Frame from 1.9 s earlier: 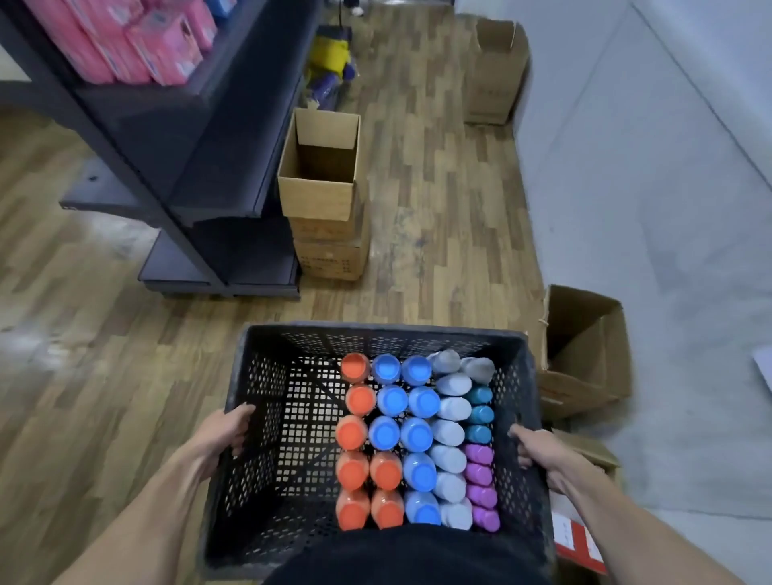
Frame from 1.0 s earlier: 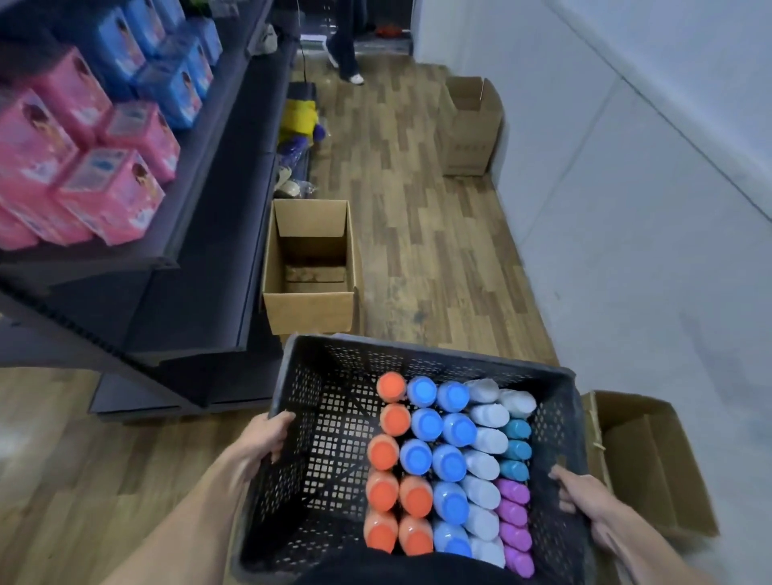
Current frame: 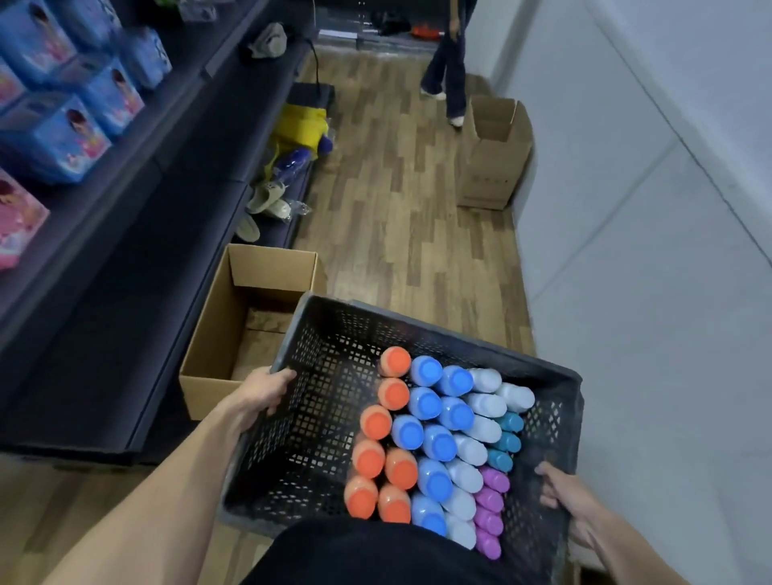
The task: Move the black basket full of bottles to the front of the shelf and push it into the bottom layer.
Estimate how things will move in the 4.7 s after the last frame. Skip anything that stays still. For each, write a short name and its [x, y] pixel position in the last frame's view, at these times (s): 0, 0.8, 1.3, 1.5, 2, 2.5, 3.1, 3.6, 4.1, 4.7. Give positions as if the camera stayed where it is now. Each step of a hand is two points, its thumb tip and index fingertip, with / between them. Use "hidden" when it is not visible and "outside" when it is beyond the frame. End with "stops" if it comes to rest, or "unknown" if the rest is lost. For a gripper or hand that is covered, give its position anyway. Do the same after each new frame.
black plastic basket: [408, 434] [392, 300] [375, 262] [355, 265] [272, 257] [214, 265] [207, 253] [202, 255] [202, 257] [197, 253]
left hand: [292, 373]/[288, 384] [292, 303]/[294, 309] [289, 299]/[294, 302] [278, 316]/[283, 317] [195, 333]/[197, 336] [141, 354]/[149, 351] [100, 337]/[109, 328] [93, 332]/[89, 323] [96, 333]/[102, 329] [91, 321]/[106, 319]
right hand: [537, 472]/[546, 482] [477, 261]/[489, 254] [434, 211]/[443, 198] [410, 204]/[418, 192] [327, 186]/[331, 176] [257, 184]/[257, 171] [212, 173]/[210, 161] [207, 179]/[204, 172] [201, 175]/[207, 178] [211, 162]/[207, 153]

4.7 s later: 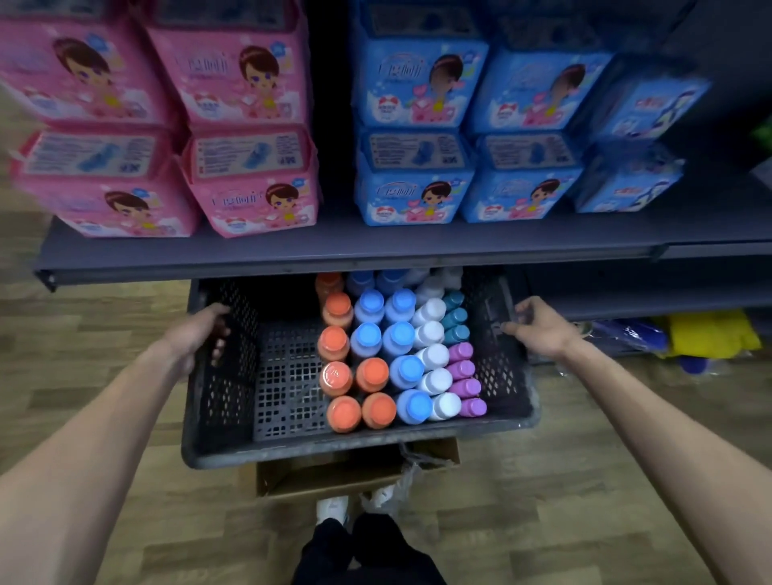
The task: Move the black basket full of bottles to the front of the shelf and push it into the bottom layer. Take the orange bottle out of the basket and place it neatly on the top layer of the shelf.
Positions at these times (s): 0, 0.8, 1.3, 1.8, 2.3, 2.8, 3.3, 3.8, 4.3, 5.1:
orange bottle: [335, 379] [335, 379] [335, 379] [335, 379] [323, 380] [298, 357] [291, 331] [236, 290] outside hidden
orange bottle: [344, 414] [344, 414] [344, 414] [344, 414] [336, 414] [325, 405] [321, 387] [364, 308] outside hidden
left hand: [227, 309]/[223, 327] [298, 407]/[293, 394] [278, 416]/[279, 406] [256, 420]/[261, 411] [252, 420]/[258, 413] [282, 394]/[276, 345] [296, 371]/[278, 332] [246, 341]/[221, 288] unknown
right hand: [500, 326]/[514, 314] [374, 403]/[373, 382] [325, 415]/[351, 379] [328, 401]/[334, 353] [324, 409]/[324, 350] [313, 379]/[301, 341] [305, 359]/[292, 292] [327, 220]/[364, 194] unknown

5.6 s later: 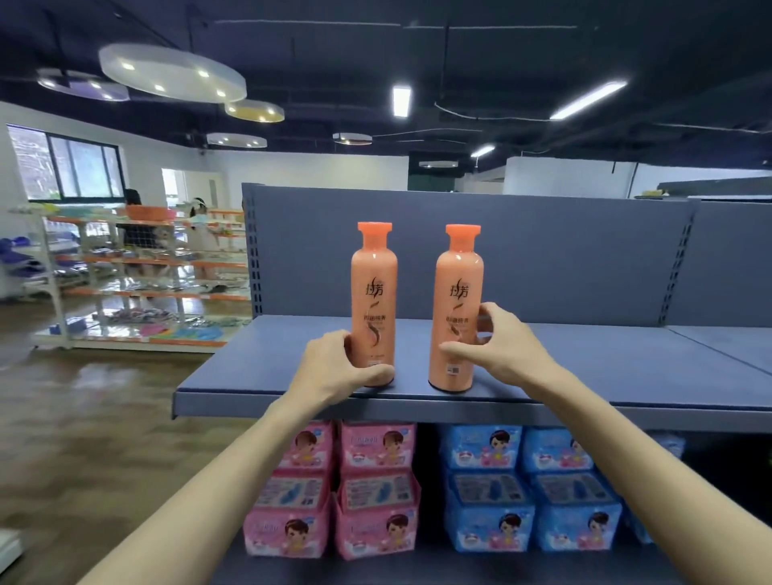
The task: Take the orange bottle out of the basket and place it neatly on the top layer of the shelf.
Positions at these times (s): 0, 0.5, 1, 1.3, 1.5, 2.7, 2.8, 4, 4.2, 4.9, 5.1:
orange bottle: [374, 305] [329, 297] [286, 280] [293, 276] [296, 272] [290, 270] stops
orange bottle: [456, 310] [399, 297] [322, 286] [307, 280] [308, 281] [266, 278] [265, 277] [272, 278] stops
left hand: [394, 372]/[369, 355] [343, 351]/[319, 340] [282, 323]/[265, 317] [281, 318]/[265, 312] [284, 315]/[266, 310] [229, 311]/[232, 292] [228, 312]/[231, 292] [396, 340]/[394, 321] [418, 349]/[416, 328] [430, 497]/[427, 482] [415, 579]/[417, 550]
right hand: [441, 348]/[460, 313] [389, 351]/[411, 333] [316, 332]/[337, 319] [300, 327]/[321, 315] [302, 327]/[321, 312] [261, 321]/[283, 311] [262, 320]/[282, 311] [455, 347]/[463, 331] [482, 353]/[489, 336] [499, 490]/[499, 475] [488, 560]/[487, 535]

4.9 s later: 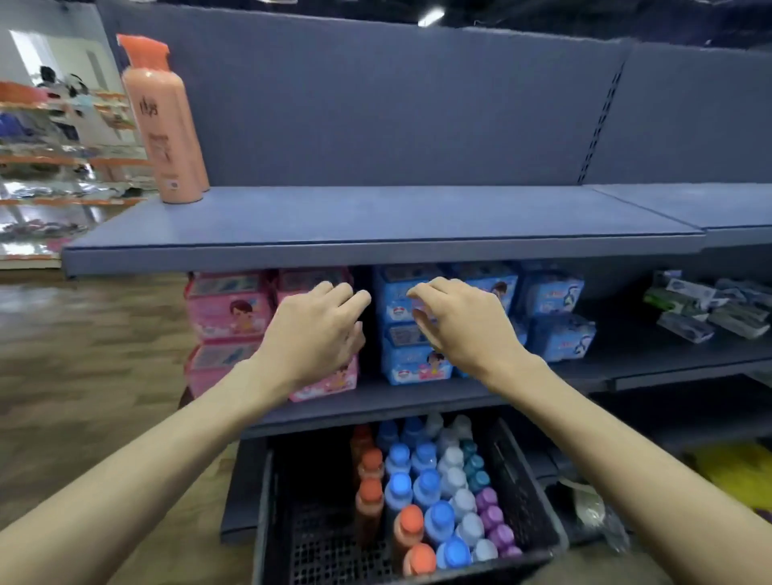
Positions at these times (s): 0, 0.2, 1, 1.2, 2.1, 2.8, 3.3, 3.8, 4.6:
orange bottle: [368, 511] [368, 511] [368, 511] [368, 511] [367, 514] [345, 452] [339, 398] [330, 281] [297, 142]
orange bottle: [408, 534] [408, 534] [408, 534] [408, 534] [400, 529] [392, 469] [385, 388] [384, 271] [355, 141]
left hand: [354, 324]/[350, 313] [348, 396]/[348, 375] [348, 521]/[346, 498] [358, 526]/[352, 493] [370, 529]/[365, 504] [356, 462]/[344, 431] [350, 396]/[329, 380] [342, 259]/[323, 235] [309, 99]/[293, 106]
right hand: [417, 314]/[418, 304] [409, 373]/[410, 357] [406, 514]/[405, 491] [409, 524]/[413, 503] [399, 528]/[413, 511] [388, 468]/[403, 450] [373, 379]/[395, 362] [368, 237]/[381, 229] [336, 74]/[372, 106]

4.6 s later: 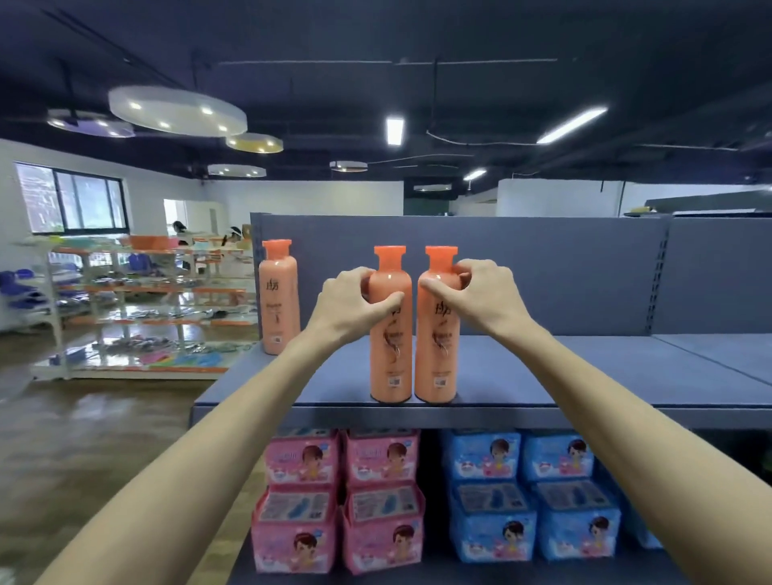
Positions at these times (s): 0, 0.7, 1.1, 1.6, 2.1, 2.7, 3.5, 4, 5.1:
orange bottle: [390, 326] [393, 323] [357, 321] [276, 310] stops
orange bottle: [438, 326] [436, 321] [404, 321] [345, 318] [340, 317] [295, 317] [266, 314] [259, 321] [259, 321]
left hand: [402, 296]/[387, 296] [407, 374]/[379, 356] [363, 367]/[341, 352] [274, 348]/[253, 337] [276, 346]/[254, 333] [243, 352]/[242, 323] [228, 353]/[231, 327] [284, 344]/[278, 333] outside
right hand: [424, 278]/[450, 297] [430, 376]/[439, 346] [394, 372]/[406, 344] [327, 366]/[346, 342] [318, 364]/[339, 341] [270, 367]/[291, 347] [243, 363]/[265, 350] [318, 364]/[338, 351] outside

